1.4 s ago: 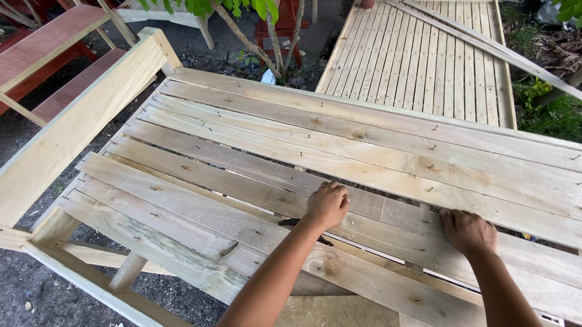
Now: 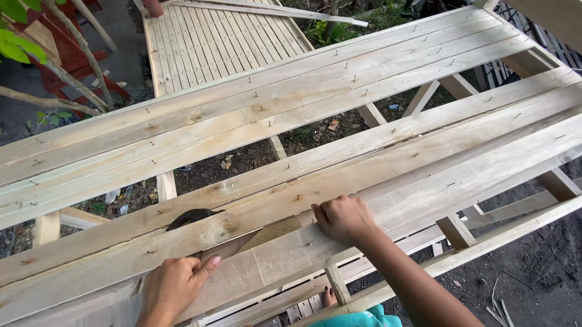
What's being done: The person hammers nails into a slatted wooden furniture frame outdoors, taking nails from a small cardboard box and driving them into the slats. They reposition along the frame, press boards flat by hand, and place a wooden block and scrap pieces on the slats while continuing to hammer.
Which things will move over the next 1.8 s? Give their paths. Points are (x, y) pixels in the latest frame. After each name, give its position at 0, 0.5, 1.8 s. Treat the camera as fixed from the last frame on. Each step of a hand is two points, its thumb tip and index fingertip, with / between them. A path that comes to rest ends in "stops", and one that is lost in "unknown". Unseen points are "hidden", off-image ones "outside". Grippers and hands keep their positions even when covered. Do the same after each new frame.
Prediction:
long pale wooden slat: (277, 260) (300, 296) (291, 299)
left hand: (219, 260)/(197, 283) (244, 293)/(223, 314) (271, 287)/(251, 299)
right hand: (314, 206)/(331, 222) (341, 240)/(358, 256) (351, 239)/(365, 252)

